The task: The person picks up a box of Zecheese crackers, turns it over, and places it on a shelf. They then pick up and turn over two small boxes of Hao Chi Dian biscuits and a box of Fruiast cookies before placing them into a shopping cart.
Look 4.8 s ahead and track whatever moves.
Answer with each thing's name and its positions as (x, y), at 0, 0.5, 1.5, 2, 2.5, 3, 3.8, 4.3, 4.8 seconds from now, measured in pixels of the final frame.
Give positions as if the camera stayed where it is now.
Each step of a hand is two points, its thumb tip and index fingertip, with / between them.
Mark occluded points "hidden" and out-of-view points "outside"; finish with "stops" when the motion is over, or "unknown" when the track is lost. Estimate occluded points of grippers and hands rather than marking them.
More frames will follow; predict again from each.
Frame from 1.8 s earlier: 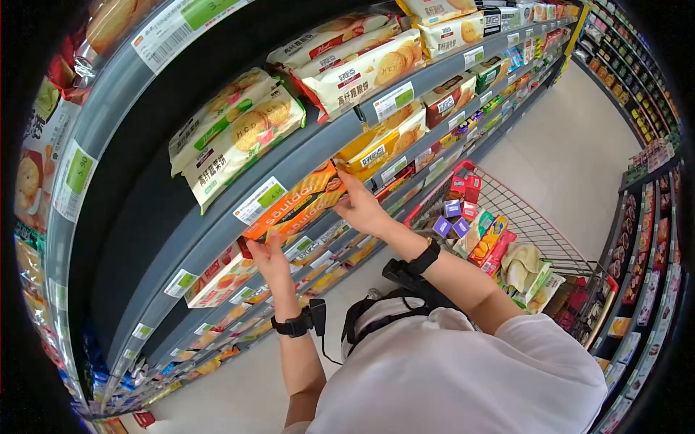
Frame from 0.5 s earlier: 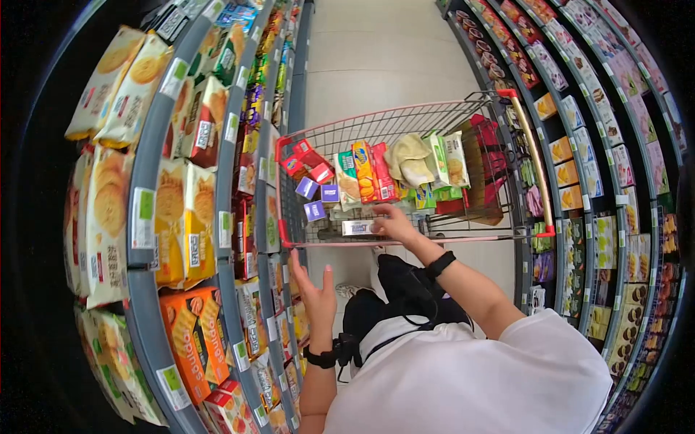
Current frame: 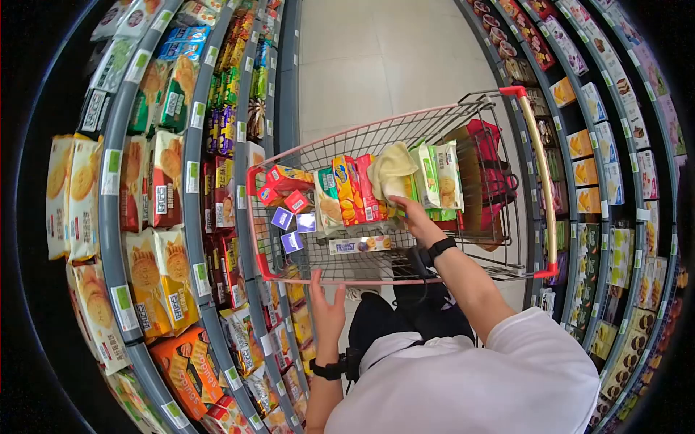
red and yellow Zecheese box: (345, 190) (345, 190) (345, 190) (347, 190) (341, 191) (338, 206) (271, 426) outside outside
pale yellow cloth: (392, 174) (367, 256) (363, 267) (364, 259) (374, 270) (368, 268) (368, 268) (368, 268) hidden
left hand: (341, 286)/(319, 269) (371, 259)/(358, 244) (372, 330)/(367, 316) (361, 260)/(345, 246) (361, 261)/(351, 251) (343, 282)/(329, 272) outside/(241, 428) outside outside
right hand: (395, 198)/(391, 196) (413, 260)/(400, 274) (372, 262)/(367, 256) (350, 212)/(357, 207) (335, 220)/(366, 202) (356, 217)/(356, 212) (320, 412)/(266, 373) outside/(244, 416) outside

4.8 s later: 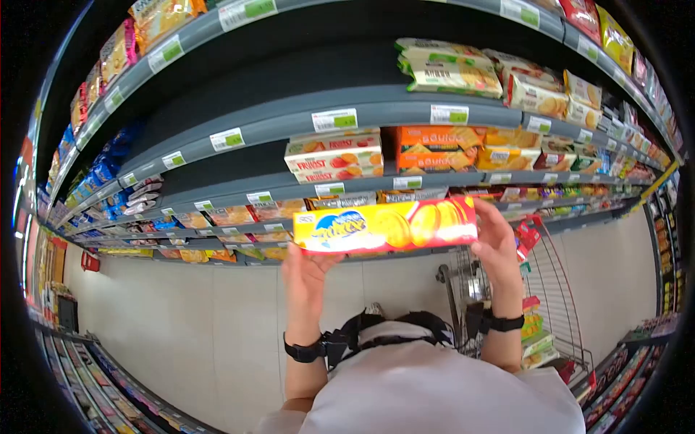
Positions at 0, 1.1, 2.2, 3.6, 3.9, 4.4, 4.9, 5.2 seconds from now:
red and yellow Zecheese box: (386, 227) (384, 221) (377, 216) (406, 222) (413, 257) (387, 248) (384, 263) (381, 266)
left hand: (287, 243)/(314, 227) (275, 221)/(302, 213) (265, 224)/(292, 208) (422, 251)/(376, 195) (417, 291)/(406, 222) (395, 277)/(378, 226) (389, 276)/(378, 228) (388, 278)/(378, 230)
right hand: (467, 247)/(472, 198) (470, 218)/(459, 213) (467, 223)/(459, 203) (423, 223)/(440, 185) (457, 234)/(424, 196) (380, 280)/(395, 217) (374, 291)/(383, 235) (374, 292)/(382, 239)

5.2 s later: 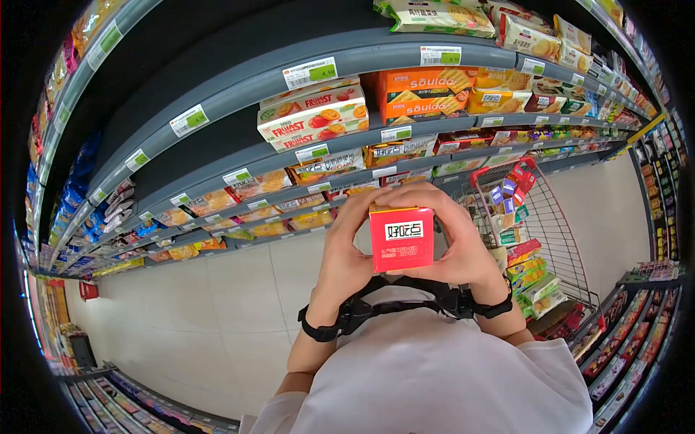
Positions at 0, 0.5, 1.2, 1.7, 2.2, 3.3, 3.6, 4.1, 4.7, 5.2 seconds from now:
red and yellow Zecheese box: (402, 238) (392, 236) (423, 223) (539, 217) (555, 219) (557, 221) (556, 217) (563, 244) (500, 221) (403, 243)
red and yellow Zecheese box: (523, 248) (523, 248) (523, 248) (523, 248) (523, 248) (545, 239) (560, 216) (546, 221) (522, 201) (462, 239)
left hand: (403, 246)/(384, 192) (395, 247)/(374, 191) (420, 233)/(404, 181) (530, 233)/(538, 191) (555, 233)/(558, 210) (555, 237)/(560, 211) (555, 232)/(560, 204) (564, 254)/(572, 215) (506, 256)/(512, 203) (417, 287)/(422, 219)
right hand: (394, 269)/(397, 205) (393, 275)/(384, 204) (434, 238)/(422, 189) (545, 235)/(554, 200) (526, 267)/(518, 265) (549, 245)/(539, 246) (562, 245)/(566, 235) (553, 226)/(573, 203) (513, 200)/(507, 179) (443, 209)/(420, 212)

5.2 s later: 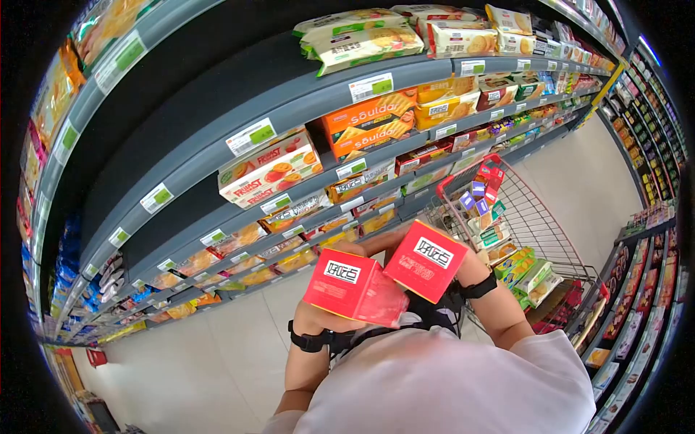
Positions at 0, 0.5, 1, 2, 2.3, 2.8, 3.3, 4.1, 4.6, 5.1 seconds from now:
red and yellow Zecheese box: (354, 289) (341, 280) (344, 276) (329, 271) (330, 273) (331, 280) (332, 282) hidden hidden (334, 290)
red and yellow Zecheese box: (426, 263) (387, 281) (374, 273) (386, 260) (388, 262) (389, 269) (392, 271) (394, 276) stops
left hand: (376, 325)/(368, 263) (349, 280)/(348, 245) (349, 263)/(350, 239) (359, 287)/(333, 240) (362, 287)/(334, 241) (364, 294)/(333, 247) (365, 299)/(334, 249) unknown
right hand: (398, 241)/(380, 246) (375, 262)/(358, 271) (386, 269)/(394, 240) (362, 292)/(369, 231) (365, 290)/(371, 230) (365, 295)/(373, 236) (366, 297)/(373, 238) unknown

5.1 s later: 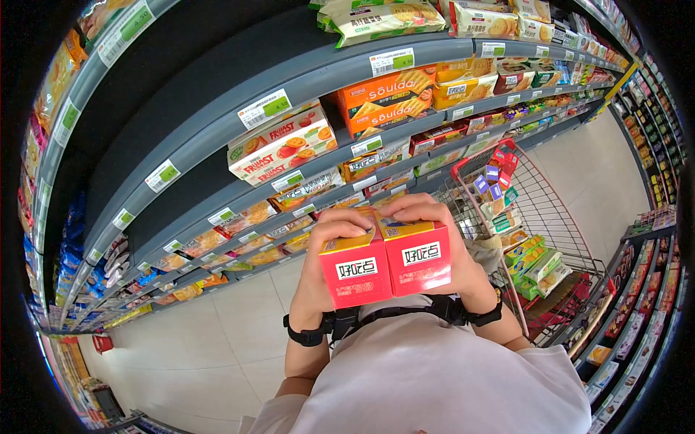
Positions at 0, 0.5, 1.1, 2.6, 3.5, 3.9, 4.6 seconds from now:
red and yellow Zecheese box: (355, 270) (353, 270) (364, 254) (261, 72) (265, 60) (252, 62) (254, 61)
red and yellow Zecheese box: (418, 258) (416, 259) (423, 246) (310, 48) (302, 42) (294, 46) (296, 49)
left hand: (389, 284)/(358, 232) (389, 284)/(353, 228) (311, 269)/(321, 183) (225, 82)/(281, 76) (281, 92)/(246, 62) (268, 93)/(224, 71) (490, 179)/(487, 141)
right hand: (386, 277)/(401, 218) (384, 285)/(402, 222) (486, 268)/(412, 260) (366, 62)/(309, 61) (320, 60)/(321, 30) (305, 70)/(320, 32) (506, 170)/(511, 167)

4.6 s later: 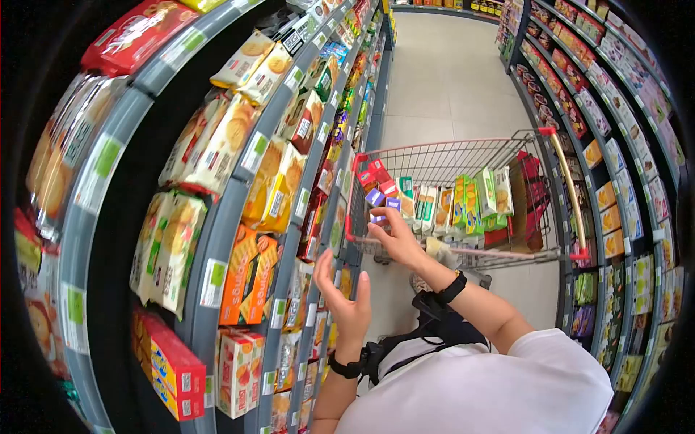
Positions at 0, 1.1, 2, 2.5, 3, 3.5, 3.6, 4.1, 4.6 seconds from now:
red and yellow Zecheese box: (381, 174) (388, 167) (324, 279) (294, 382) (251, 427) (270, 428) (270, 430) outside outside
left hand: (360, 276)/(325, 256) (389, 237)/(364, 232) (335, 341)/(266, 337) (303, 417)/(235, 428) outside (279, 424)/(276, 406) (276, 428)/(274, 408) outside outside
right hand: (370, 226)/(371, 214) (392, 174)/(385, 160) (361, 212)/(328, 192) (286, 327)/(278, 330) (292, 410)/(223, 372) outside/(229, 430) outside outside/(220, 433) outside/(195, 423)

